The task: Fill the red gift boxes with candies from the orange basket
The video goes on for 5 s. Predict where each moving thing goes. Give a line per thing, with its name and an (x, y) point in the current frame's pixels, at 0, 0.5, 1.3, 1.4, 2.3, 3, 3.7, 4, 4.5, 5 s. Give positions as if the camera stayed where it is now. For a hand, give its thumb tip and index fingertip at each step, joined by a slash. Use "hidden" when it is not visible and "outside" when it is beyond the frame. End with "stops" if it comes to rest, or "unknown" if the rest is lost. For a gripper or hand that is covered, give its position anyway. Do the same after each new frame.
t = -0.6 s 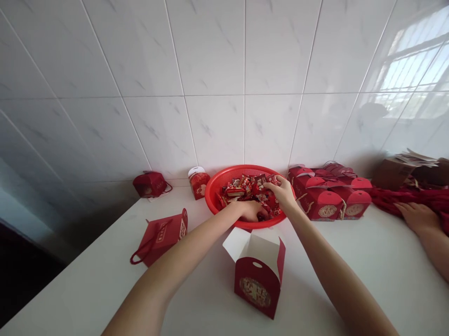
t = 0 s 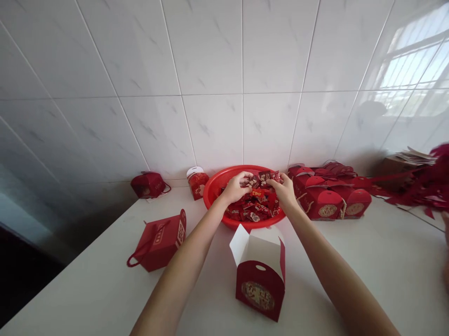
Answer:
handful of red wrapped candies: (270, 179) (267, 181) (265, 183) (265, 183) (267, 184) (268, 185) (267, 188) (271, 192) (269, 192) (267, 188)
left hand: (250, 189)/(254, 178) (253, 186)/(252, 176) (251, 184)/(255, 178) (247, 185)/(252, 178) (255, 197)/(253, 198) (260, 187)/(250, 193) (262, 188)/(259, 192) (255, 221)/(260, 219) (253, 219)/(250, 217) (264, 190)/(252, 195)
right hand: (266, 179)/(271, 177) (263, 182)/(268, 179) (254, 185)/(262, 183) (255, 184)/(263, 183) (258, 183)/(267, 182) (269, 175)/(265, 182) (259, 183)/(263, 181) (263, 180)/(268, 181) (262, 181)/(266, 179) (259, 183)/(263, 179)

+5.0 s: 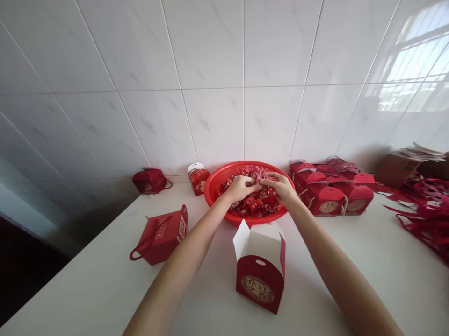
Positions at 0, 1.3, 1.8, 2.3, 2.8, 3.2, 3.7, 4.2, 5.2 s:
red gift box with round gold emblem: (260, 269) (260, 269) (260, 269) (260, 269) (260, 269) (260, 269) (257, 270) (258, 278) (242, 269)
handful of red wrapped candies: (268, 184) (271, 181) (271, 180) (264, 180) (263, 181) (269, 178) (271, 221) (249, 228) (229, 283)
left hand: (265, 185)/(253, 191) (250, 198)/(261, 190) (249, 190)/(258, 183) (249, 178)/(252, 171) (254, 179)/(254, 174) (250, 183)/(249, 176) (250, 257)/(240, 268) (240, 275)/(248, 256) unknown
right hand: (260, 178)/(264, 175) (266, 175)/(273, 173) (266, 175)/(273, 171) (261, 177)/(265, 173) (257, 181)/(262, 175) (260, 178)/(261, 173) (263, 235)/(250, 227) (235, 235)/(228, 225) (248, 243)/(240, 240)

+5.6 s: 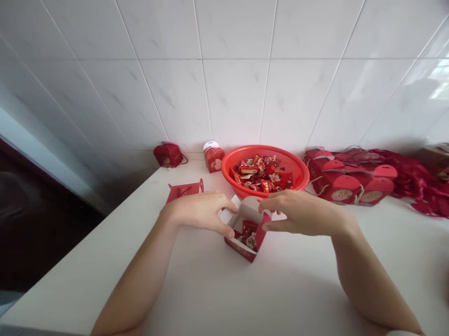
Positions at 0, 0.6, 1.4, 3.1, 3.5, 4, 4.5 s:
red gift box with round gold emblem: (248, 231) (248, 232) (250, 231) (252, 234) (253, 237) stops
left hand: (237, 236)/(238, 217) (238, 234)/(239, 209) (236, 240)/(238, 208) unknown
right hand: (264, 225)/(269, 225) (263, 223)/(273, 223) (277, 232)/(261, 209) (254, 234)/(258, 212) (256, 236)/(264, 215) (270, 236)/(268, 230) (266, 231)/(268, 225)

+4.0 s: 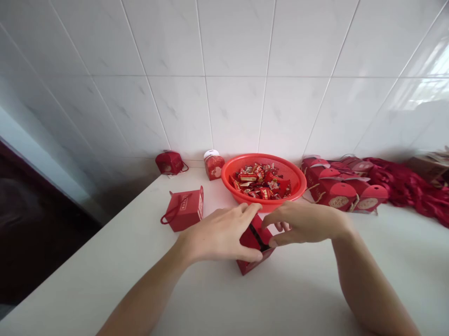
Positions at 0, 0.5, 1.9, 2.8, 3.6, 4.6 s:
red gift box with round gold emblem: (255, 245) (253, 247) (345, 211) (352, 214) stops
red gift box with cord handle: (184, 209) (184, 209) (185, 212) (235, 251) (243, 270) (255, 233)
left hand: (262, 259)/(261, 220) (248, 246)/(243, 238) (203, 193)/(197, 189) (237, 222)/(232, 224) (245, 248)/(251, 241) (260, 245)/(247, 247)
right hand: (270, 243)/(268, 238) (265, 238)/(268, 233) (335, 194)/(353, 195) (233, 215)/(232, 211) (242, 222)/(251, 231) (273, 226)/(276, 232)

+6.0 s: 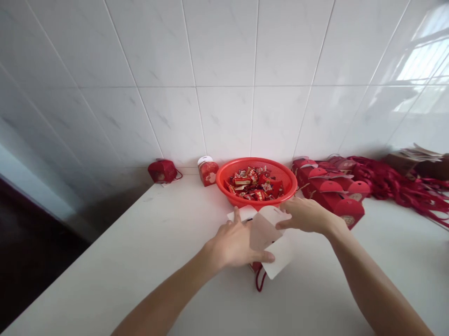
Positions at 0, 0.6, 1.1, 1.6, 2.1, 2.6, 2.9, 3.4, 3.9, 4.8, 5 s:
left hand: (279, 262)/(264, 229) (279, 252)/(252, 234) (249, 191)/(245, 193) (254, 204)/(265, 202) (254, 204)/(256, 206) (251, 199)/(256, 202) (256, 187)/(259, 186) (255, 183)/(260, 179) (252, 189)/(254, 186) (250, 203)/(252, 198) (250, 205)/(246, 193)
right hand: (278, 226)/(279, 218) (274, 221)/(282, 219) (270, 177)/(271, 181) (262, 187)/(264, 187) (267, 197)/(266, 194) (267, 208)/(268, 200) (267, 207)/(266, 198) (260, 194)/(264, 192) (264, 203)/(264, 195) (266, 210)/(262, 197) (267, 210)/(263, 197)

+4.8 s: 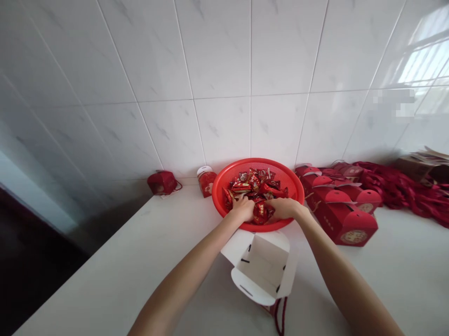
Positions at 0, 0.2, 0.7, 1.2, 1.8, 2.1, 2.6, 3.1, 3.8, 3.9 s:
orange plastic basket: (258, 194) (258, 196) (259, 194) (259, 195) (258, 194) (259, 192) (254, 189) (254, 182) stops
left hand: (251, 216)/(253, 210) (251, 218)/(247, 205) (255, 223)/(249, 203) (254, 220)/(251, 212) (254, 219)/(251, 210) (253, 213)/(252, 200) (255, 213)/(250, 192) (256, 202)/(253, 186) (258, 203)/(262, 189) (258, 202)/(261, 189)
right hand: (269, 224)/(264, 209) (269, 224)/(264, 210) (268, 222)/(263, 205) (265, 209)/(266, 204) (265, 207)/(266, 203) (267, 214)/(269, 207) (262, 210)/(265, 201) (262, 202)/(263, 196) (266, 191)/(266, 180) (266, 191)/(266, 180)

